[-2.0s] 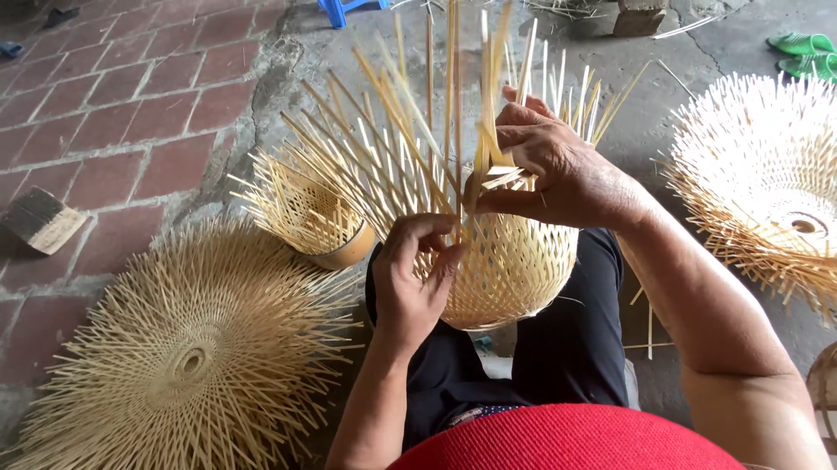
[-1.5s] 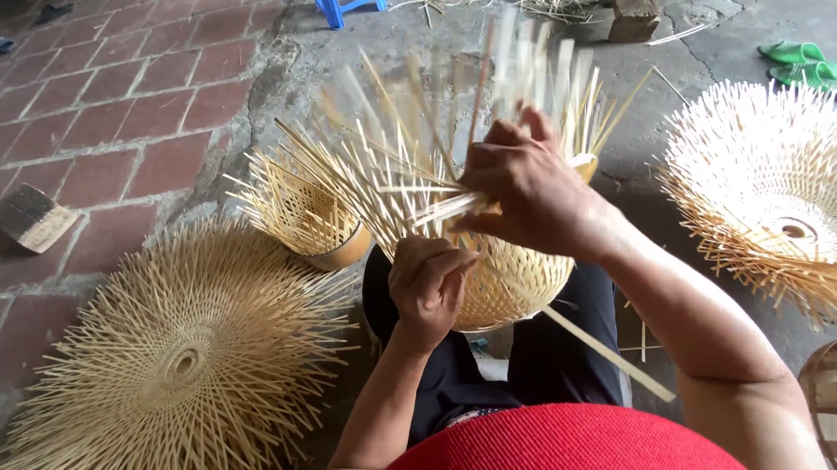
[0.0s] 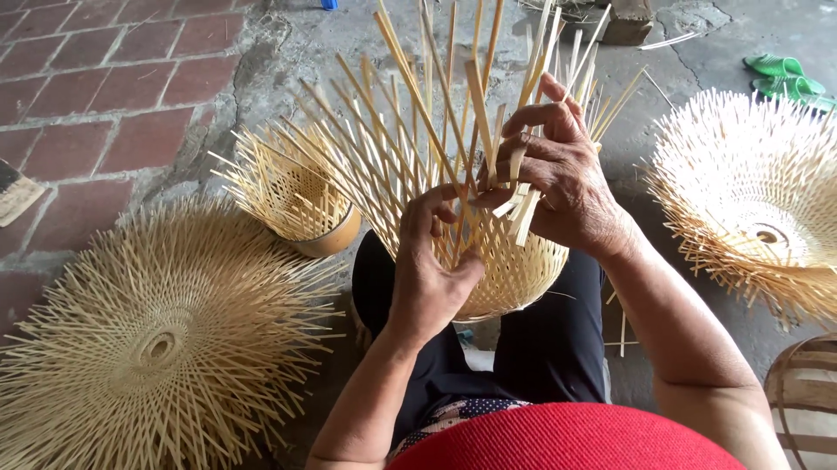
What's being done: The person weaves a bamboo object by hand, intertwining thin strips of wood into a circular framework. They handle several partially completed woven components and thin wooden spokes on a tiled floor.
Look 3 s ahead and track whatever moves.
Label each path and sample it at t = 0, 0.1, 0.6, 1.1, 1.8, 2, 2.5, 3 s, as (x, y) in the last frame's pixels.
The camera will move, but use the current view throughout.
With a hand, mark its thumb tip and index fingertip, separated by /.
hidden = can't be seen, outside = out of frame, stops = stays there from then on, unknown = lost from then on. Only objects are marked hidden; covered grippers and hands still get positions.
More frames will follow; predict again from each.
left hand: (477, 251)/(460, 200) (478, 250)/(459, 198) (465, 240)/(455, 210) (480, 243)/(467, 236) (437, 217)/(436, 193) (463, 197)/(444, 142) (459, 220)/(426, 173) (464, 215)/(422, 173)
right hand: (471, 207)/(488, 185) (472, 206)/(487, 181) (519, 184)/(493, 174) (481, 215)/(473, 139) (482, 196)/(474, 192) (486, 193)/(477, 186) (476, 196)/(491, 172) (464, 207)/(471, 187)

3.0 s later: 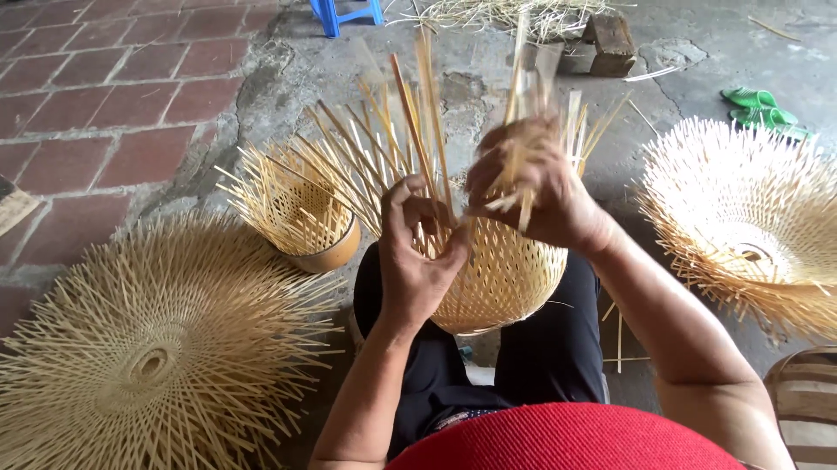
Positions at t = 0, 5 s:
woven bamboo piece with long spokes: (294, 202) (350, 172)
left hand: (468, 225)/(430, 184) (406, 305)/(396, 283)
right hand: (468, 218)/(476, 198) (440, 208)/(440, 197)

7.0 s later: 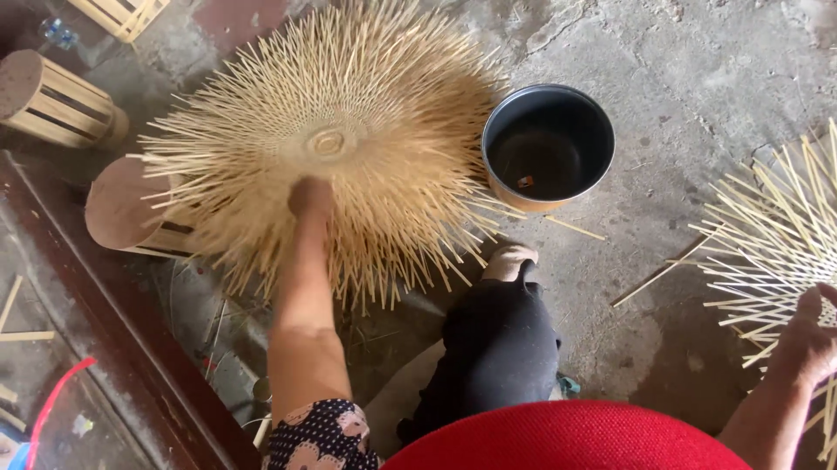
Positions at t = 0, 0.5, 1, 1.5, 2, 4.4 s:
woven bamboo piece with long spokes: (798, 268) (823, 282) outside outside outside outside
woven bamboo piece with long spokes: (327, 142) (331, 66) (570, 155) (635, 171) (586, 164) (615, 229)
left hand: (327, 182)/(318, 193) outside/(292, 27) (514, 238)/(513, 244) (547, 199)/(536, 196) (580, 215)/(579, 165) (580, 181)/(609, 158)
right hand: (810, 303)/(819, 296) (804, 305)/(814, 296) (808, 275)/(819, 268) (625, 266)/(639, 260) (653, 306)/(667, 308) unknown

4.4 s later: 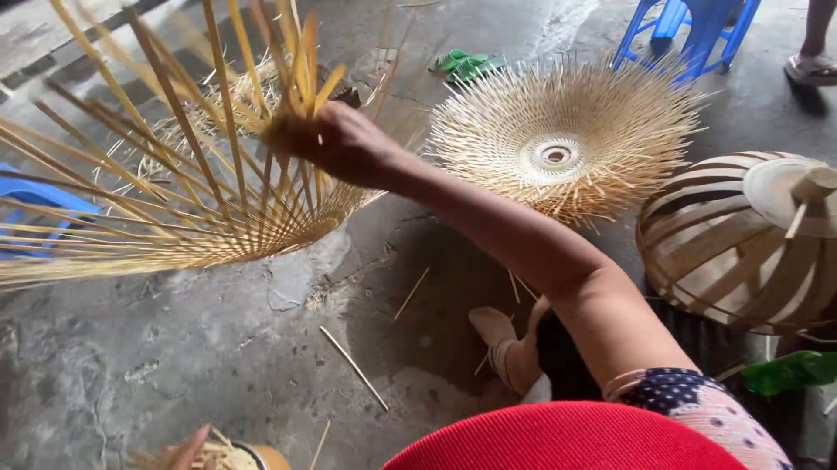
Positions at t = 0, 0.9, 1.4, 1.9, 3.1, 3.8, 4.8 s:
woven bamboo piece with long spokes: (249, 196) (248, 310) (326, 255) hidden (295, 346) stops
woven bamboo piece with long spokes: (216, 456) hidden hidden outside stops
right hand: (275, 147)/(283, 156) (214, 298)/(224, 313) (231, 296)/(259, 306) (354, 349)/(378, 245) (298, 343)/(290, 333) (272, 308)/(252, 282) (261, 310)/(229, 276)

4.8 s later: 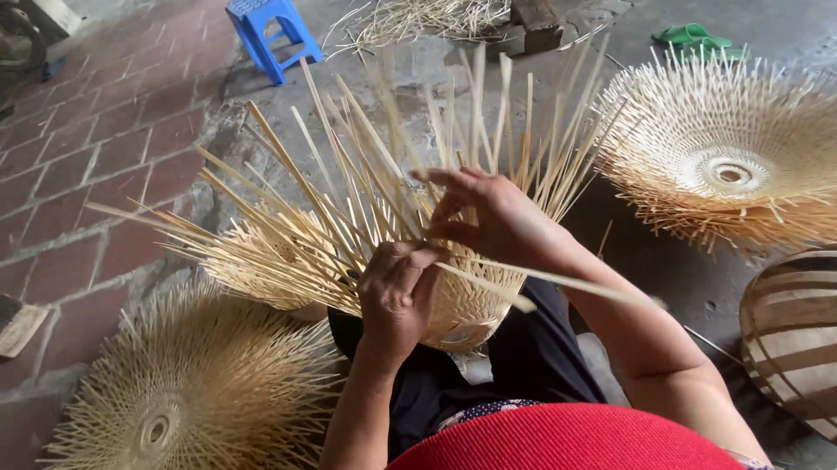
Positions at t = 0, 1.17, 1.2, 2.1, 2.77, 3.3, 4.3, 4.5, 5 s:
woven bamboo piece with long spokes: (445, 268) (437, 273) (436, 273) (445, 271) (446, 270) (434, 276) (429, 282) (430, 281) (435, 278)
left hand: (443, 258)/(436, 256) (394, 257)/(374, 234) (396, 256)/(379, 238) (416, 260)/(410, 257) (401, 263)/(396, 265) (386, 259)/(358, 233) (389, 268)/(371, 252) (389, 273)/(371, 247) (399, 266)/(394, 266)
right hand: (438, 225)/(429, 188) (424, 231)/(423, 213) (424, 230)/(422, 213) (410, 229)/(420, 210) (401, 236)/(392, 198) (397, 242)/(391, 234) (428, 229)/(394, 237) (419, 235)/(393, 237) (401, 232)/(391, 213)

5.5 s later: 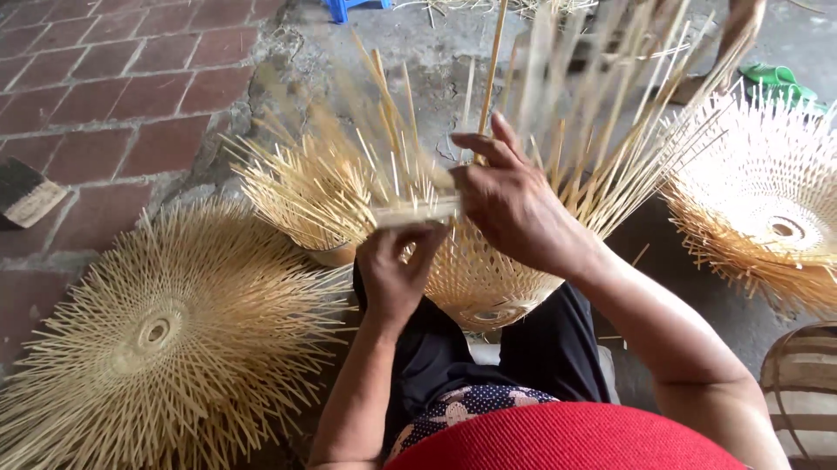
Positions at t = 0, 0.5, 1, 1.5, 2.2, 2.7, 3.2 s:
left hand: (440, 230)/(427, 231) (430, 232)/(423, 213) (441, 218)/(431, 178) (446, 218)/(432, 181) (454, 216)/(448, 210) (450, 216)/(448, 209) (457, 220)/(451, 221)
right hand: (455, 206)/(451, 190) (441, 214)/(439, 199) (442, 229)/(433, 200) (448, 222)/(445, 207) (470, 183)/(479, 167) (476, 191)/(481, 175) (465, 202)/(476, 188)

